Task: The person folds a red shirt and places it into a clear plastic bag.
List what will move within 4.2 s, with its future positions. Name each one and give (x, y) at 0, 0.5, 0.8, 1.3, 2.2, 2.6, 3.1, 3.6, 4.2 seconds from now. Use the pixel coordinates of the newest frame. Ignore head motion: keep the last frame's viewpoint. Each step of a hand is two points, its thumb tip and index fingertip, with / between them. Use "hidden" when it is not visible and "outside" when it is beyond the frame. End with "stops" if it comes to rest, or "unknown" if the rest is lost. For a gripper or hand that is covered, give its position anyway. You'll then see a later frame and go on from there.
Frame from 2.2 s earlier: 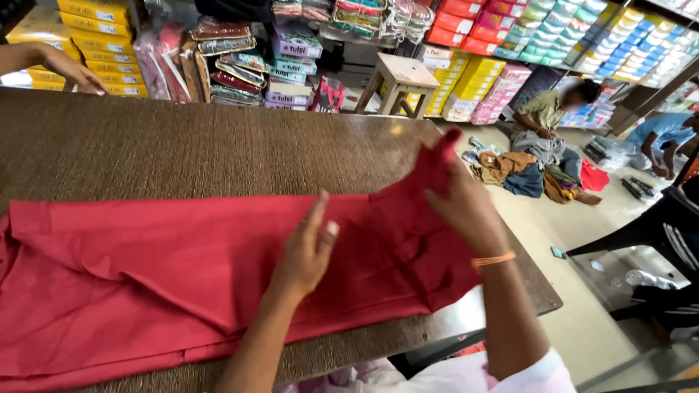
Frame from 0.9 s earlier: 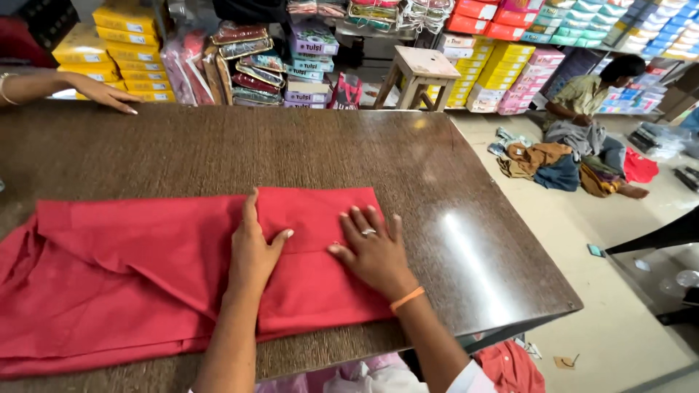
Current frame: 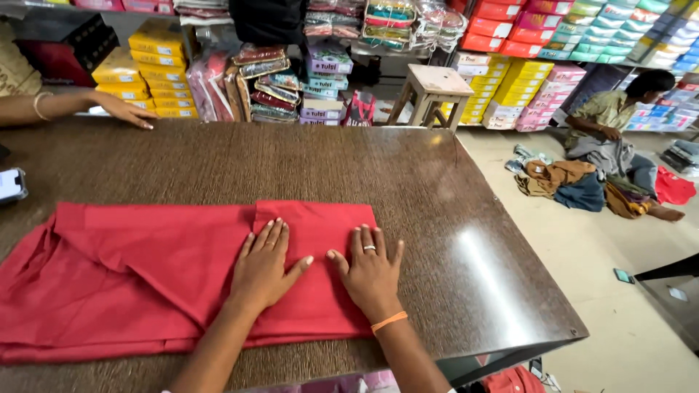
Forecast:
red button-up shirt: (197, 278) (197, 278) (197, 278) (197, 278) (197, 278) (197, 278) (197, 278) (197, 278) (221, 276)
left hand: (309, 261)/(284, 223) (306, 263)/(287, 224) (316, 263)/(290, 226) (315, 272)/(299, 233) (316, 273)/(301, 234) (359, 298)/(333, 250) (319, 270)/(286, 227) (310, 289)/(282, 244) (318, 297)/(286, 252)
right hand: (321, 256)/(344, 225) (316, 251)/(329, 218) (357, 234)/(376, 213) (321, 252)/(342, 221) (328, 246)/(346, 219) (338, 250)/(342, 225) (338, 247)/(344, 227) (344, 244)/(345, 223) (385, 269)/(398, 272)

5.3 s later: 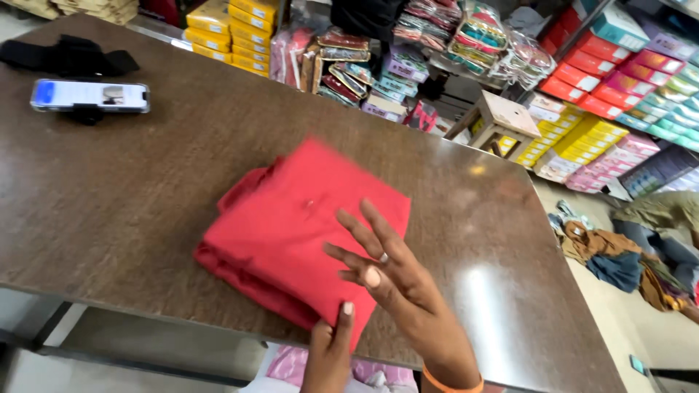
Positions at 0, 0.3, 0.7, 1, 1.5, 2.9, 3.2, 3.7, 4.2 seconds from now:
red button-up shirt: (306, 238) (309, 247) (338, 276) (356, 284) (348, 286) (358, 293) (363, 284) stops
left hand: (351, 310)/(358, 300) (347, 319)/(349, 312) (427, 318)/(436, 328) (294, 277)/(294, 279) (268, 265)/(256, 267) (271, 224)/(254, 213) (370, 301)/(362, 254) (385, 310)/(353, 263) (382, 305)/(351, 258)
right hand: (369, 280)/(372, 207) (420, 289)/(425, 262) (410, 303)/(393, 297) (415, 305)/(406, 292) (410, 309)/(399, 294) (394, 369)/(384, 321) (375, 311)/(377, 276) (396, 335)/(418, 296) (473, 350)/(480, 325)

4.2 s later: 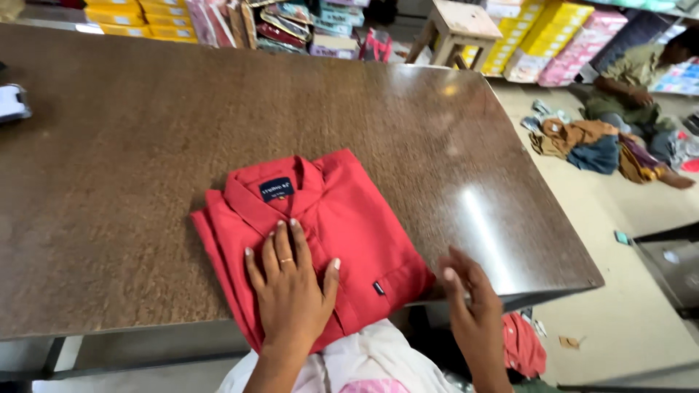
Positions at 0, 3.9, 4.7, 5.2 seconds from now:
left hand: (337, 262)/(293, 223) (324, 241)/(291, 204) (348, 252)/(315, 214) (345, 252)/(308, 211)
right hand: (437, 285)/(444, 258) (382, 301)/(383, 292) (403, 275)/(399, 272) (601, 387)/(618, 364)

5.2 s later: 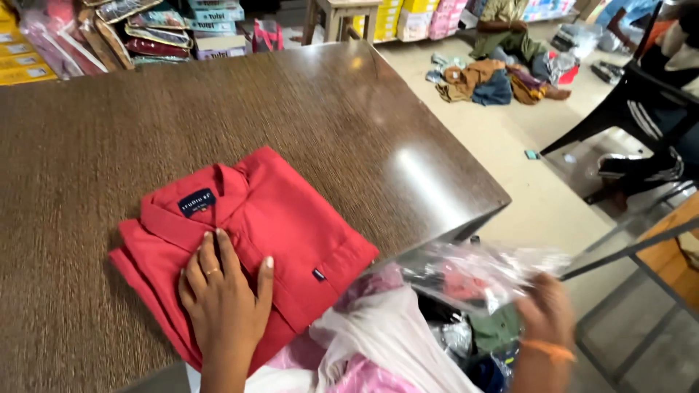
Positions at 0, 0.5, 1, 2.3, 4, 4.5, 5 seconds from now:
red button-up shirt: (242, 257) (242, 257) (242, 257) (370, 224) (396, 225) stops
clear plastic bag: (481, 273) (494, 176) (194, 177) (188, 200) (226, 185) stops
left hand: (268, 260)/(217, 232) (289, 266)/(256, 215) (132, 287)/(107, 272) (176, 283)/(149, 240) unknown
right hand: (519, 295)/(526, 272) (500, 345)/(502, 311) (335, 257)/(342, 221) (338, 294)/(333, 255) (303, 273)/(294, 242) stops

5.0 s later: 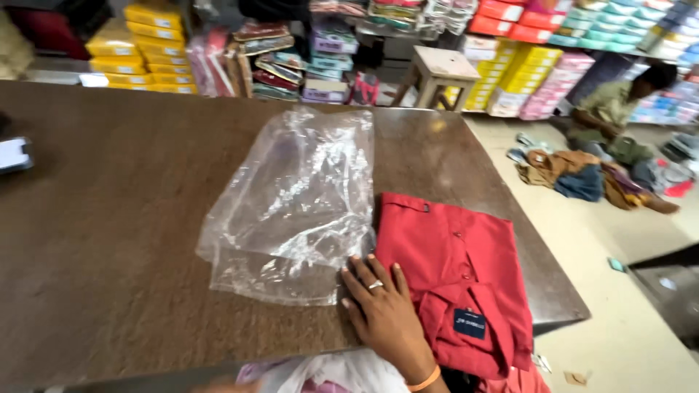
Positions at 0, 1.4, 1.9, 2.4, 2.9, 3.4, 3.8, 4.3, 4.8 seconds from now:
red button-up shirt: (455, 279) (474, 268) (457, 283) (513, 278) (510, 296) (496, 301) (492, 299) (488, 316) (380, 327)
left hand: (245, 350)/(245, 333) (329, 255)/(321, 217) (323, 261)/(315, 219) (316, 255)/(307, 213) (301, 259)/(293, 219) (315, 249)/(298, 213) (294, 282)/(296, 216) (272, 245)/(274, 243) (321, 269)/(326, 268)
right hand: (347, 301)/(345, 268) (505, 247)/(507, 222) (403, 303)/(435, 256) (503, 284)/(517, 267) (505, 309)/(521, 284) (470, 329)/(493, 288) (481, 325)/(486, 297) (508, 344)/(505, 321) (395, 343)/(391, 307)

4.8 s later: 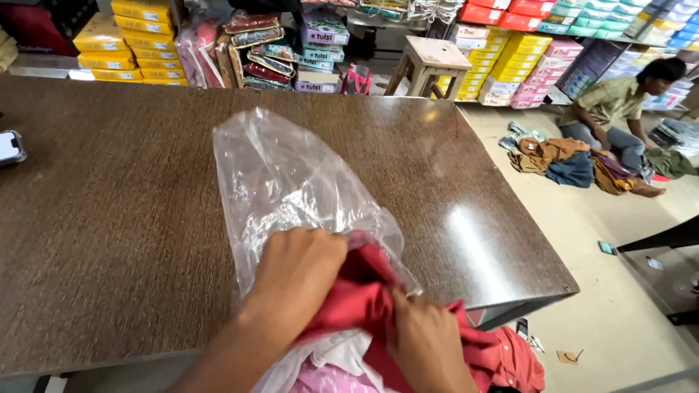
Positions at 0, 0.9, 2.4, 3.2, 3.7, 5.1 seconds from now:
red button-up shirt: (377, 311) (359, 273) (319, 257) (287, 210) (291, 198) (293, 189)
clear plastic bag: (300, 207) (321, 179) (299, 190) (299, 190) (287, 172) hidden
left hand: (317, 255)/(322, 255) (363, 277)/(377, 258) (275, 314)/(249, 254) (283, 292)/(251, 258) (371, 286)/(344, 253) unknown
right hand: (392, 327)/(388, 292) (366, 287)/(367, 272) (348, 357)/(320, 285) (347, 256)/(326, 221) (351, 234)/(343, 203) (335, 252)/(306, 209)

